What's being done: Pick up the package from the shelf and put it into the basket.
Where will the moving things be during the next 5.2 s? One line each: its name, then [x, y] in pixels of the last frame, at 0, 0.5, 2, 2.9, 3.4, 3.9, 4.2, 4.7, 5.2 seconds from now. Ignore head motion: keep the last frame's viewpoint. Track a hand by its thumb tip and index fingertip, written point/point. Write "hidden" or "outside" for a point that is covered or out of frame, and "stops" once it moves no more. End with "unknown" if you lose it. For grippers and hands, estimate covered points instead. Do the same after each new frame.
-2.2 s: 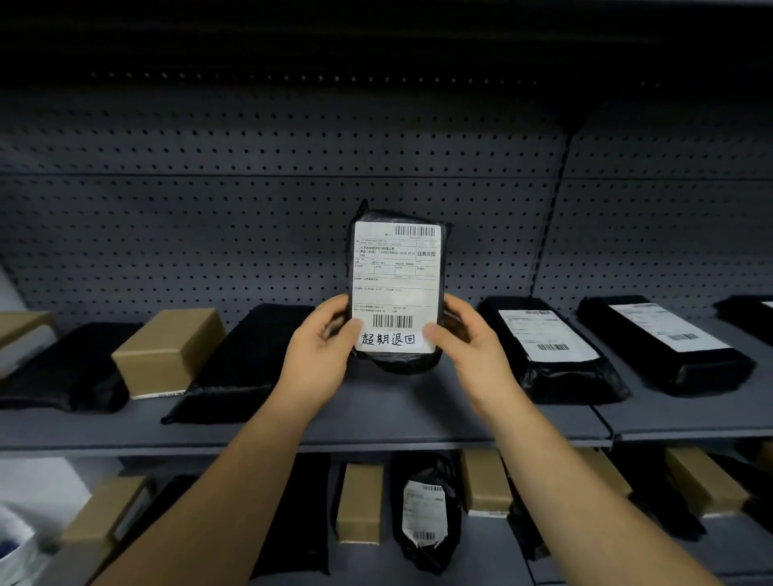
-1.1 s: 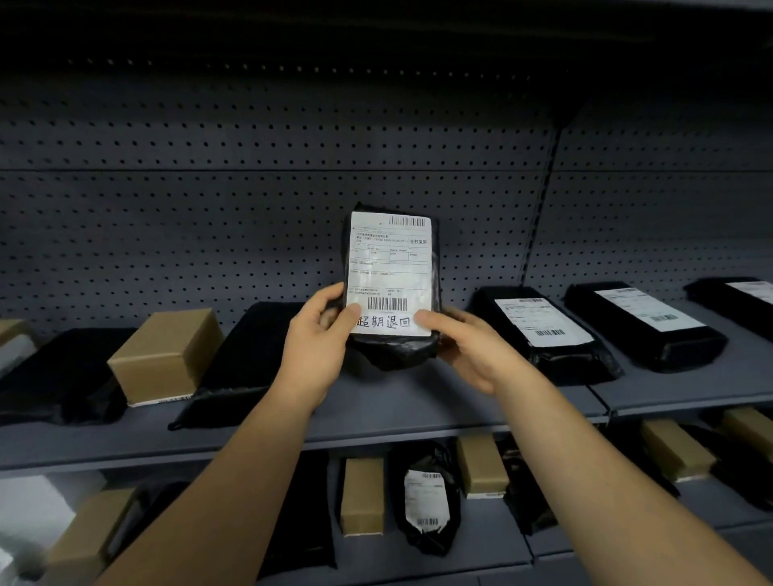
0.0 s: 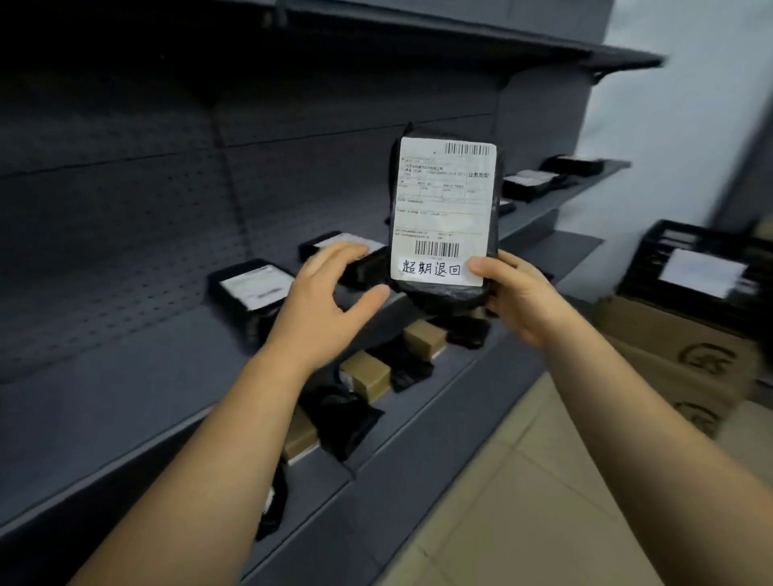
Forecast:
small black mailer with handwritten label: [443, 220] [705, 221] outside outside [769, 220] [742, 253] [734, 258] [733, 261] [745, 223]
left hand: [383, 287]/[370, 251] [623, 258]/[618, 231] [748, 204]/[747, 194] [742, 206]/[739, 200] [727, 219]/[725, 216] [720, 244]/[716, 244] [713, 250]/[708, 249] [712, 250]/[708, 250] [725, 210]/[725, 204]
right hand: [465, 262]/[453, 251] [714, 266]/[697, 259] outside outside outside/[769, 235] [747, 253]/[743, 267] [739, 260]/[732, 270] [741, 262]/[742, 273] [749, 213]/[754, 210]

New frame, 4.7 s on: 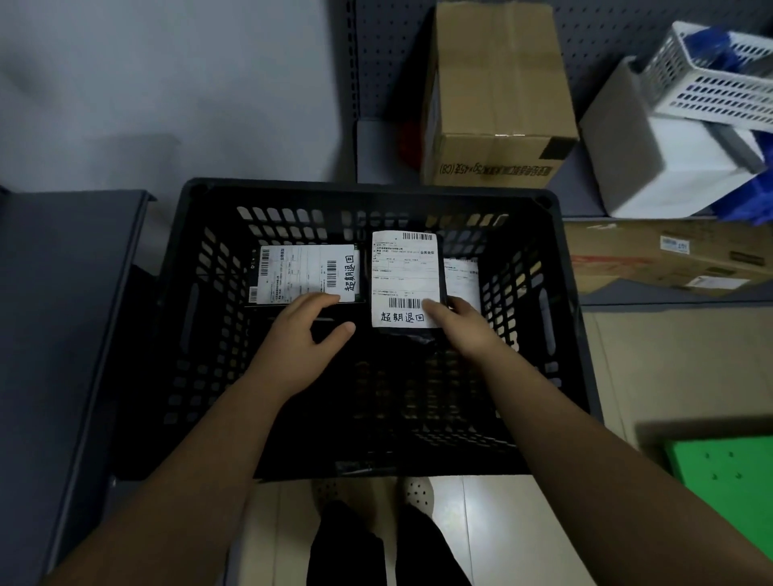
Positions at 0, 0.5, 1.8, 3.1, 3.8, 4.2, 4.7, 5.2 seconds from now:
small black mailer with handwritten label: [406, 286] [394, 326] hidden hidden hidden hidden hidden hidden
left hand: [350, 324]/[340, 297] [293, 286]/[282, 222] unknown
right hand: [424, 297]/[433, 297] [389, 279]/[402, 215] unknown

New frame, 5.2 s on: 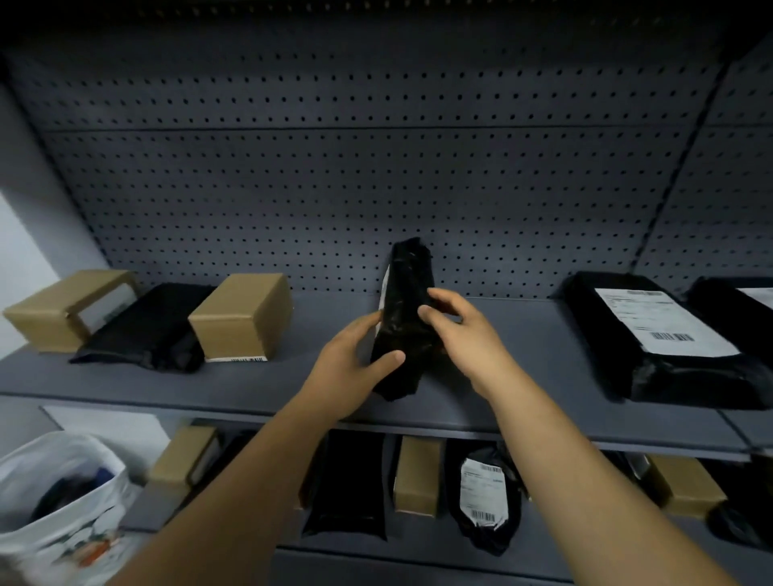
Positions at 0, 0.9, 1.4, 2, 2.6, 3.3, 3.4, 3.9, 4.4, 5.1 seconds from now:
large black mailer with printed label: [406, 317] [458, 324] [443, 325] [440, 335] [450, 324] [463, 241] [457, 241] [452, 241] [468, 274] [473, 325]
left hand: [401, 350]/[395, 311] [458, 352]/[448, 316] [443, 330]/[430, 310] [422, 338]/[411, 320] [444, 369]/[435, 334] [447, 353]/[433, 287] [442, 354]/[427, 290] [437, 353]/[419, 292] [449, 350]/[428, 297] [423, 338]/[410, 310]
right hand: [421, 303]/[422, 285] [490, 354]/[498, 314] [483, 368]/[489, 327] [468, 336]/[470, 344] [484, 358]/[476, 336] [491, 354]/[524, 282] [487, 355]/[516, 283] [483, 355]/[508, 283] [499, 350]/[531, 283] [493, 319]/[506, 289]

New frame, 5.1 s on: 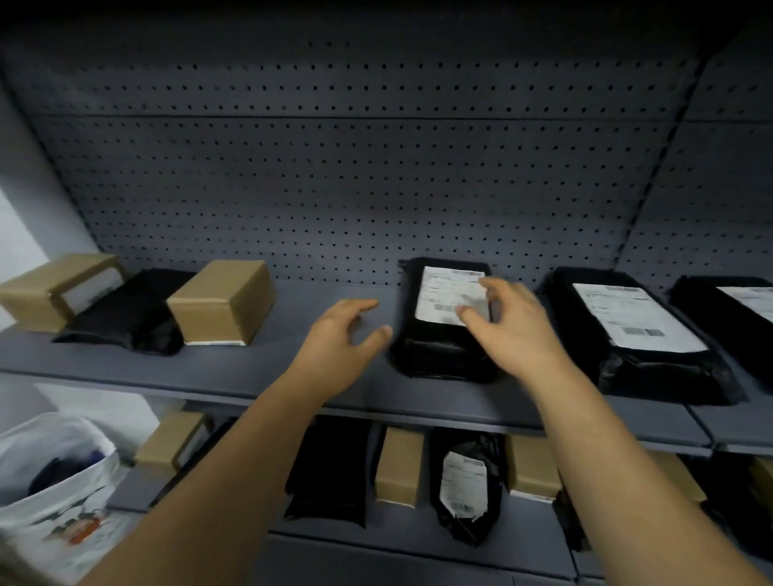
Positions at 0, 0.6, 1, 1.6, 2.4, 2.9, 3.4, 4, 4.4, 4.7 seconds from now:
small cardboard box with label: [222, 301] [203, 300] [232, 292] [259, 291] [279, 300] [283, 303] [273, 293] [285, 299] [280, 270] [275, 252]
left hand: [388, 325]/[379, 298] [176, 312]/[163, 279] [208, 297]/[211, 268] [229, 304]/[233, 287] [259, 298]/[263, 287] [263, 297]/[265, 280] [243, 284]/[237, 293] [242, 292]/[260, 296] [244, 266]/[251, 269] [249, 295]/[240, 271]
right hand: [460, 308]/[476, 280] [220, 284]/[226, 279] [271, 293]/[264, 294] [279, 290]/[289, 283] [331, 303]/[332, 279] [269, 327]/[300, 293] [323, 319]/[348, 287] [313, 290]/[314, 307] [305, 274]/[304, 281] [290, 297]/[304, 260]

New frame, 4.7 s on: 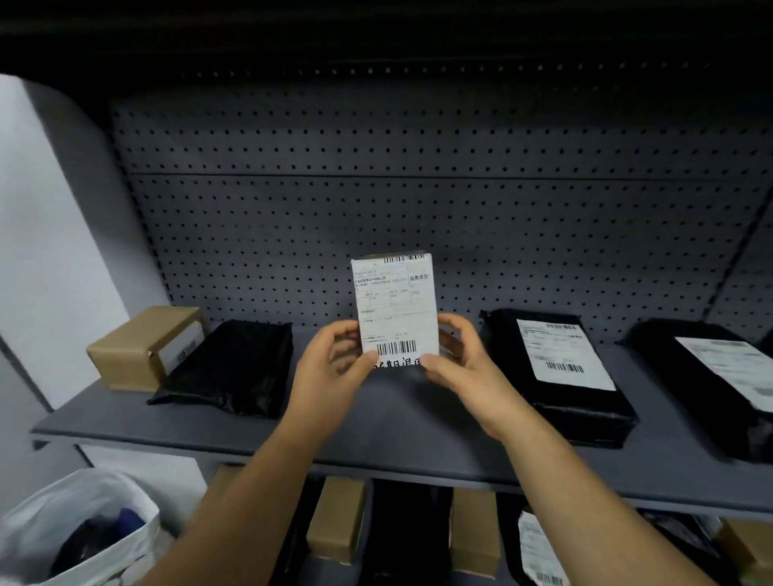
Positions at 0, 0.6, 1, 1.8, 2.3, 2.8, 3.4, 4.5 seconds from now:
small cardboard box with label: [396, 311] [395, 308] [518, 318] hidden hidden hidden hidden hidden
left hand: [374, 356]/[363, 331] [356, 334]/[361, 312] [418, 380]/[426, 333] unknown
right hand: [417, 358]/[429, 320] [399, 363]/[398, 354] [509, 376]/[507, 367] unknown

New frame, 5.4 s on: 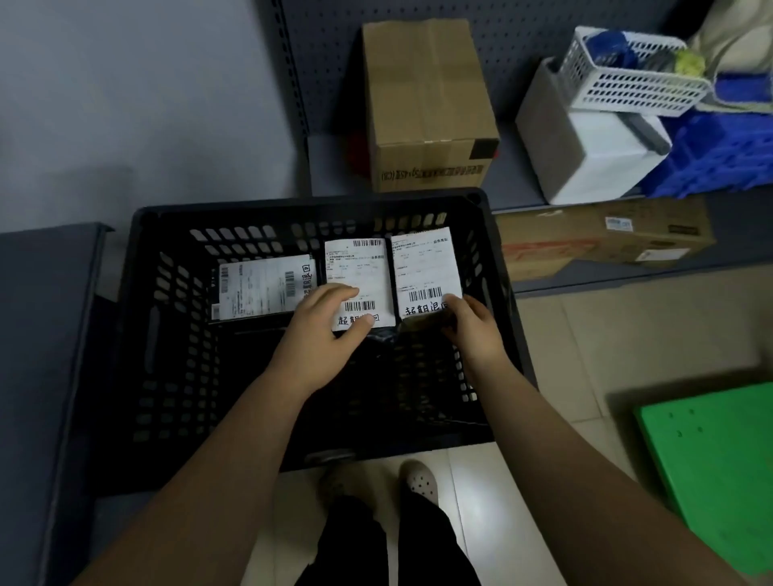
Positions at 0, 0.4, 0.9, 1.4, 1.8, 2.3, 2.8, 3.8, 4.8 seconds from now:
left hand: [370, 316]/[359, 291] [367, 323]/[354, 298] [366, 334]/[352, 307] [262, 325]/[242, 276] outside unknown
right hand: [445, 296]/[451, 297] [439, 295]/[441, 297] [438, 296]/[457, 292] [345, 306]/[353, 255] outside unknown

